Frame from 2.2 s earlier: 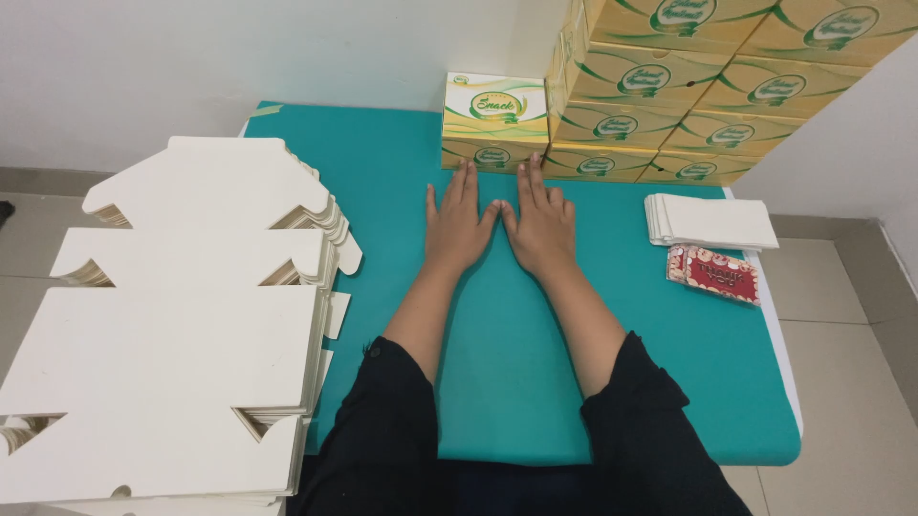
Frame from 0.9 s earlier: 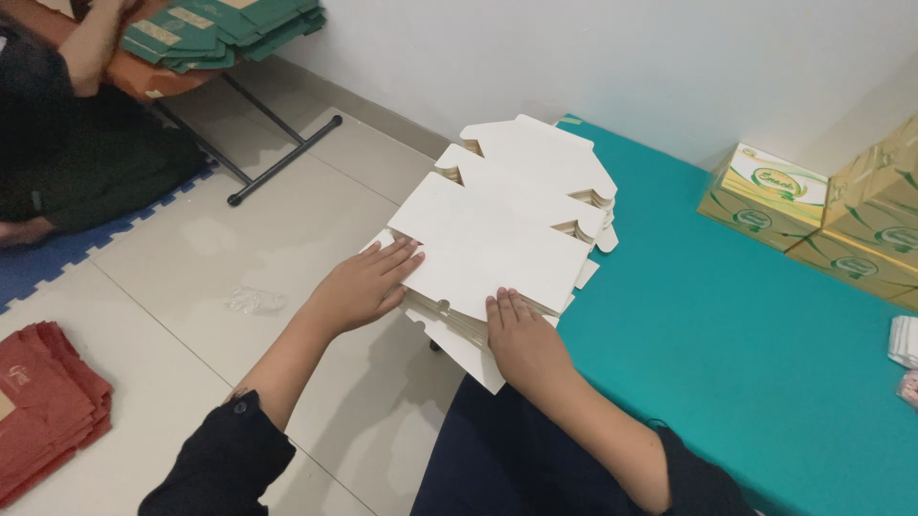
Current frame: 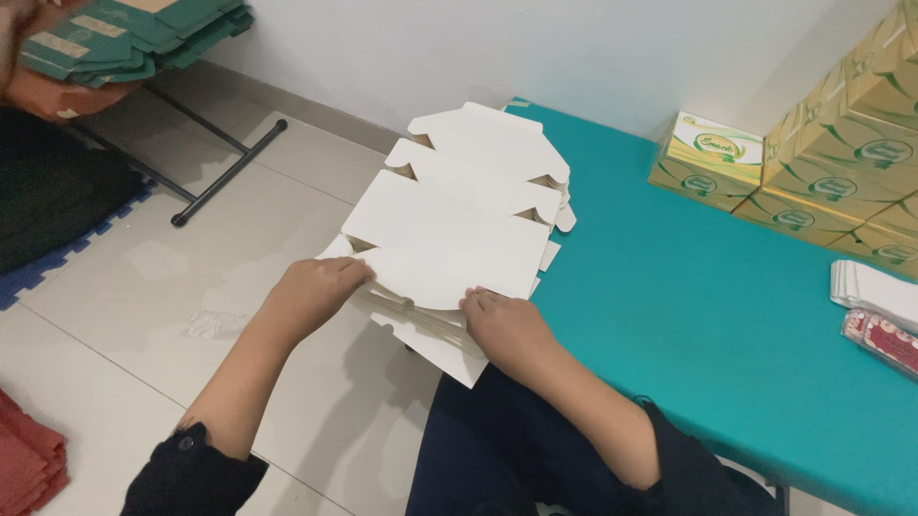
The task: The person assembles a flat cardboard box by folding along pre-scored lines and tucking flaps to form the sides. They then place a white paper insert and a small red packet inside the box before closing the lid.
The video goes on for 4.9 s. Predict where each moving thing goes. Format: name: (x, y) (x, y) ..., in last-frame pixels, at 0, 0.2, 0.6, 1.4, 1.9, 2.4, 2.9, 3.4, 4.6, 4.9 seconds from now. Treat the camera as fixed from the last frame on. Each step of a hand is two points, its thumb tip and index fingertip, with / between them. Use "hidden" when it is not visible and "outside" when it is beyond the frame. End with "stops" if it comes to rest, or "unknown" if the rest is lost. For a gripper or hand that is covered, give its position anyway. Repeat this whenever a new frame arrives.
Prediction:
flat die-cut cardboard snack box: (462, 212) (458, 211) (450, 208) (605, 237) (713, 333) (736, 316) (713, 309) (712, 310) (712, 337) (719, 366)
left hand: (361, 283)/(361, 282) (355, 292)/(349, 288) (361, 268)/(393, 248) (504, 324)/(465, 270) (585, 408)/(588, 347) (662, 367)/(677, 353) (697, 451)/(690, 374) (665, 443)/(687, 372) (657, 441)/(689, 406) outside/(772, 496)
right hand: (471, 314)/(470, 304) (472, 320)/(467, 312) (461, 299)/(444, 279) (664, 335)/(642, 313) (769, 490)/(746, 453) (766, 419)/(777, 391) (719, 392)/(723, 359) (737, 422)/(748, 384) (705, 440)/(705, 406) (734, 471)/(725, 442)

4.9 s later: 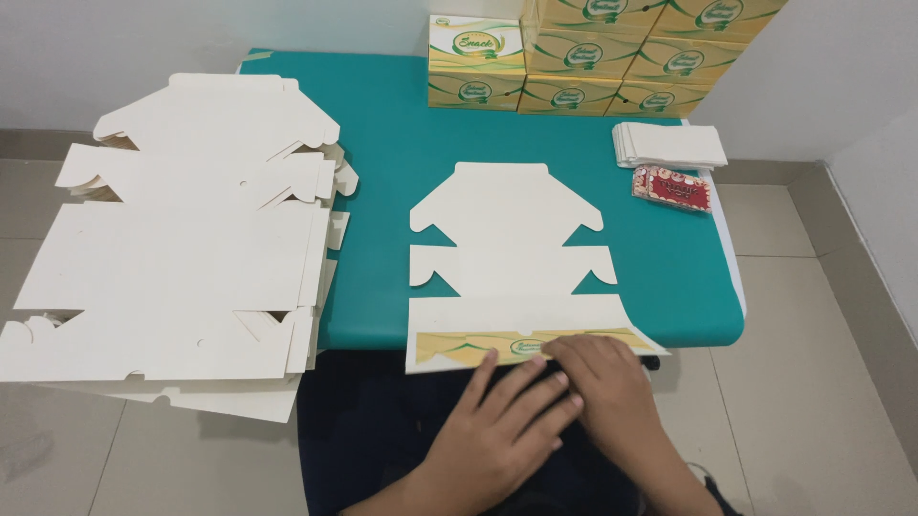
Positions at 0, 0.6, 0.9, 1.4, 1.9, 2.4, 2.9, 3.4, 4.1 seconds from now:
flat die-cut cardboard snack box: (514, 287) (505, 238) (511, 239) (510, 238) (514, 238) (514, 240) (516, 241) (535, 250) (530, 207)
left hand: (562, 434)/(579, 401) (540, 356)/(506, 292) (533, 359)/(508, 293) (525, 355)/(503, 289) (518, 348)/(492, 296) (507, 365)/(464, 299) (509, 370)/(466, 296) (449, 297)/(398, 250) (461, 220)/(417, 171)
right hand: (561, 378)/(548, 354) (531, 221)/(520, 211) (518, 305)/(514, 294) (574, 299)/(570, 291) (539, 308)/(533, 297) (542, 318)/(535, 301) (599, 282)/(616, 267) (616, 284)/(622, 274) (537, 277)/(532, 267)

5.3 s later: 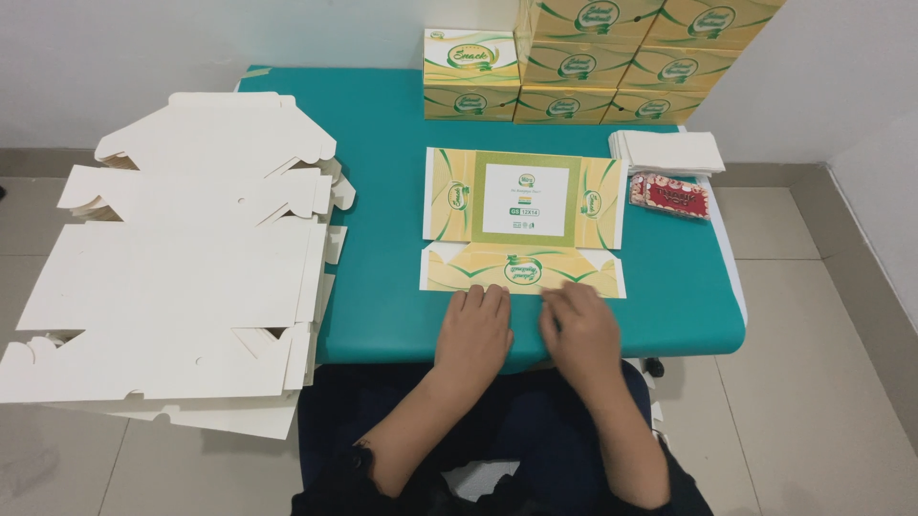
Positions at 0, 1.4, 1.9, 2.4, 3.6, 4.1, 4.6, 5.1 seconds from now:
flat die-cut cardboard snack box: (524, 222) (581, 188) (539, 266) (519, 273) (522, 269) (523, 270) (520, 259) (522, 261)
left hand: (506, 321)/(502, 293) (493, 332)/(478, 308) (397, 325)/(396, 298) (394, 326)/(390, 315) (412, 356)/(410, 315) (427, 363)/(425, 315) (433, 361)/(427, 316) (424, 351)/(431, 320)
right hand: (547, 305)/(542, 296) (675, 232)/(668, 224) (548, 341)/(516, 321) (492, 387)/(509, 328) (420, 351)/(411, 329) (431, 380)/(426, 329) (473, 294)/(482, 259) (443, 330)/(437, 317)

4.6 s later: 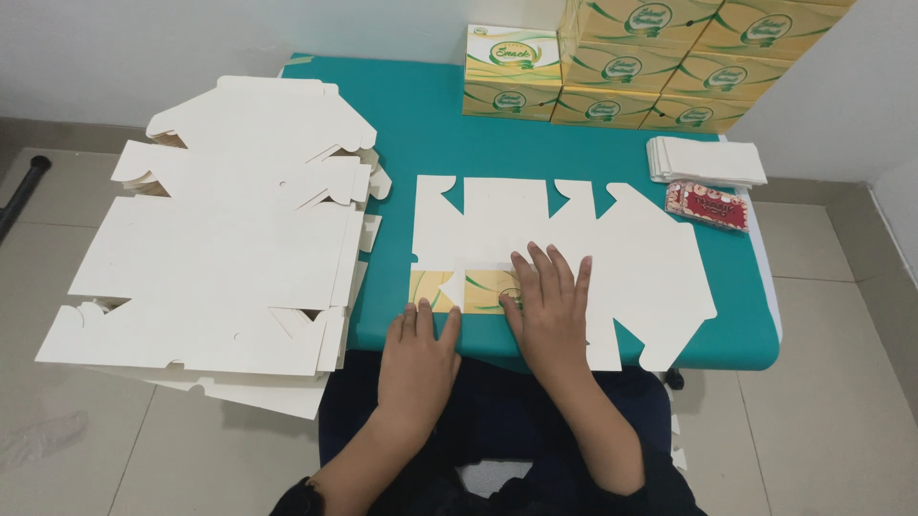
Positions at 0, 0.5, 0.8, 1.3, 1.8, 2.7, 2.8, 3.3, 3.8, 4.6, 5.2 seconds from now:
flat die-cut cardboard snack box: (552, 258) (554, 261) (552, 261) (553, 262) (552, 260) (554, 254) (554, 255) (553, 256) (533, 260) stops
left hand: (457, 354)/(454, 309) (448, 344)/(458, 313) (442, 350)/(455, 314) (453, 337)/(454, 316) (486, 371)/(477, 338) (567, 380)/(565, 307) (568, 373)/(564, 307) (569, 366)/(564, 311) (533, 375)/(537, 317) (606, 383)/(594, 319) (588, 354)/(597, 321)
right hand: (503, 290)/(515, 255) (471, 323)/(466, 310) (544, 322)/(539, 309) (469, 327)/(463, 312) (535, 330)/(536, 310) (596, 290)/(614, 269) (595, 298)/(596, 295) (599, 335)/(589, 318) (653, 362)/(654, 331) (624, 340)/(625, 312) (599, 345)/(605, 323)

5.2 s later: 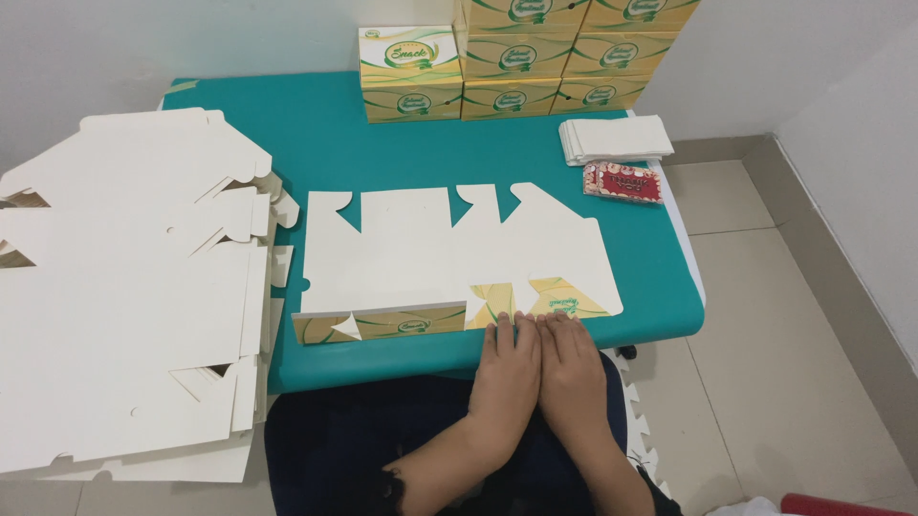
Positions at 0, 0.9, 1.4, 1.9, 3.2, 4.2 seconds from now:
flat die-cut cardboard snack box: (459, 262) (457, 262) (456, 262) (455, 263) (465, 263) (458, 243)
left hand: (529, 350)/(533, 316) (540, 375)/(531, 317) (536, 353)/(533, 317) (541, 352)/(540, 311) (531, 395)/(531, 342) (418, 383)/(420, 380)
right hand: (535, 342)/(537, 318) (583, 327)/(567, 315) (552, 339)/(544, 325) (551, 341)/(549, 314) (601, 366)/(593, 350) (425, 387)/(430, 384)

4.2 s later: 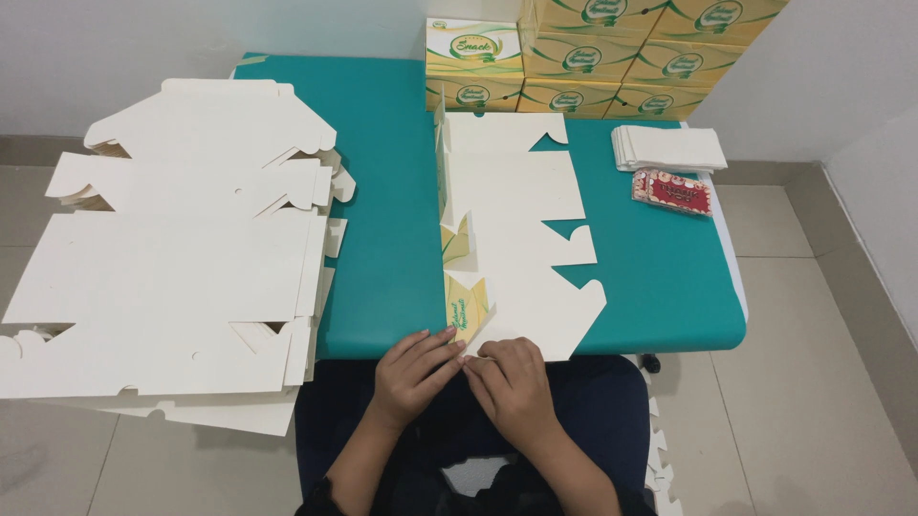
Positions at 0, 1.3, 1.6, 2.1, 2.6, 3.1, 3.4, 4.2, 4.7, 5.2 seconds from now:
flat die-cut cardboard snack box: (514, 229) (517, 234) (516, 234) (506, 272) (535, 289) (533, 258) (532, 266) stops
left hand: (461, 360)/(464, 358) (465, 355)/(462, 361) (461, 359)/(458, 362) (388, 380)/(390, 378) (382, 375)/(378, 344) (400, 312)/(376, 278) (405, 326)/(377, 288) (434, 338)/(384, 288) (441, 325)/(412, 295) (421, 322)/(408, 299)
right hand: (467, 365)/(472, 362) (548, 353)/(532, 342) (558, 352)/(548, 334) (545, 392)/(531, 373) (461, 374)/(456, 366) (441, 284)/(442, 257) (438, 282)/(441, 255) (433, 293)/(425, 275) (460, 307)/(448, 297) (431, 319)/(433, 292)

